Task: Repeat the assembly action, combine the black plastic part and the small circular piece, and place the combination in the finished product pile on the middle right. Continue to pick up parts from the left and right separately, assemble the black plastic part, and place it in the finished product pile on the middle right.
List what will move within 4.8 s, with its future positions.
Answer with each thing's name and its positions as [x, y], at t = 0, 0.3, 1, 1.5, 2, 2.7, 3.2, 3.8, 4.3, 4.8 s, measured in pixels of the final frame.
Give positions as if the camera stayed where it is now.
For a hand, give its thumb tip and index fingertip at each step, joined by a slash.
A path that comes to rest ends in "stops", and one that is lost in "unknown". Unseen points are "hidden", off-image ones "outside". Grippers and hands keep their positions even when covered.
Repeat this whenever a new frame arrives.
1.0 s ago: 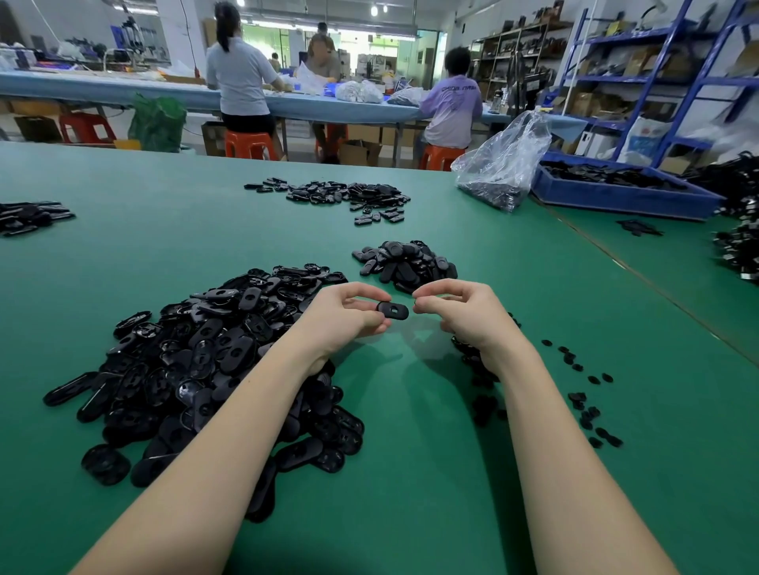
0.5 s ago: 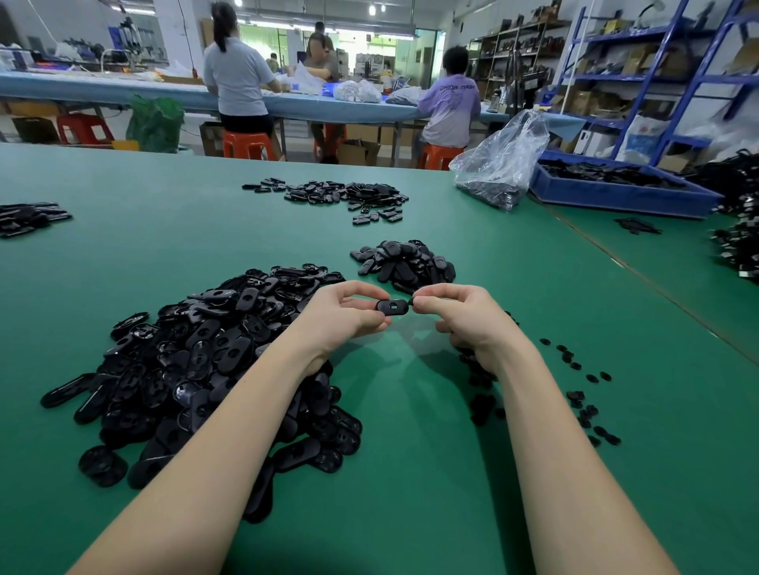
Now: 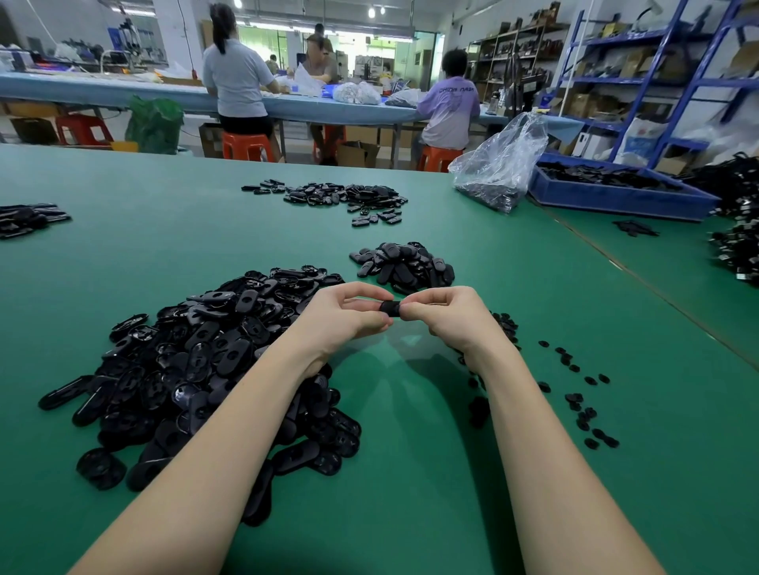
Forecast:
left hand: [385, 323]/[391, 301] [386, 323]/[391, 302] [382, 318]/[383, 308] [382, 317]/[383, 305] [384, 313]/[382, 301] [383, 316]/[380, 300] [418, 245]/[418, 242] [378, 239]/[390, 266] [353, 264]/[363, 286] [354, 268]/[362, 290]
right hand: [402, 308]/[401, 308] [400, 310]/[401, 308] [390, 313]/[396, 313] [386, 312]/[397, 314] [384, 309]/[399, 313] [407, 289]/[409, 293] [434, 283]/[428, 286] [359, 344]/[362, 346] [333, 352]/[337, 348] [337, 345]/[333, 346]

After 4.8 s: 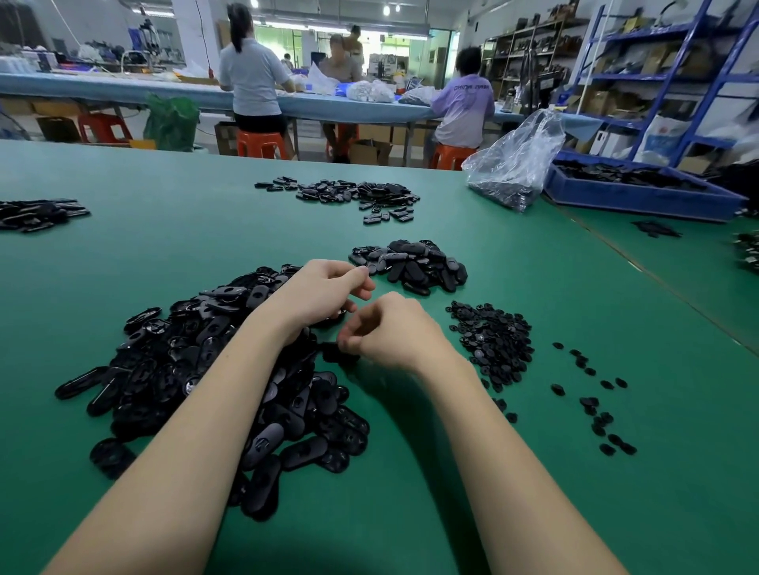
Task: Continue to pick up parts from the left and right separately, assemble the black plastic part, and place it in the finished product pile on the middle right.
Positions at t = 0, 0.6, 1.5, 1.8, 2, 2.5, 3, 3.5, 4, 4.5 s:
black oval plastic part: [339, 353] [392, 307] [402, 302] [403, 301] [403, 302] [404, 303] [398, 303] [399, 304] [399, 309] hidden
left hand: [365, 265]/[373, 287] [394, 308]/[403, 297] [395, 304]/[387, 298] [400, 304]/[392, 297] [401, 307]/[399, 297] [396, 306]/[399, 297] [396, 312]/[398, 301] [399, 315]/[399, 305] [401, 317]/[402, 306] [417, 245]/[409, 243]
right hand: [346, 342]/[342, 343] [414, 297]/[409, 295] [419, 290]/[414, 296] [412, 299]/[408, 297] [414, 302]/[409, 299] [404, 297]/[414, 295] [405, 304]/[410, 305] [405, 308]/[412, 310] [408, 305]/[413, 305] [420, 298]/[417, 301]

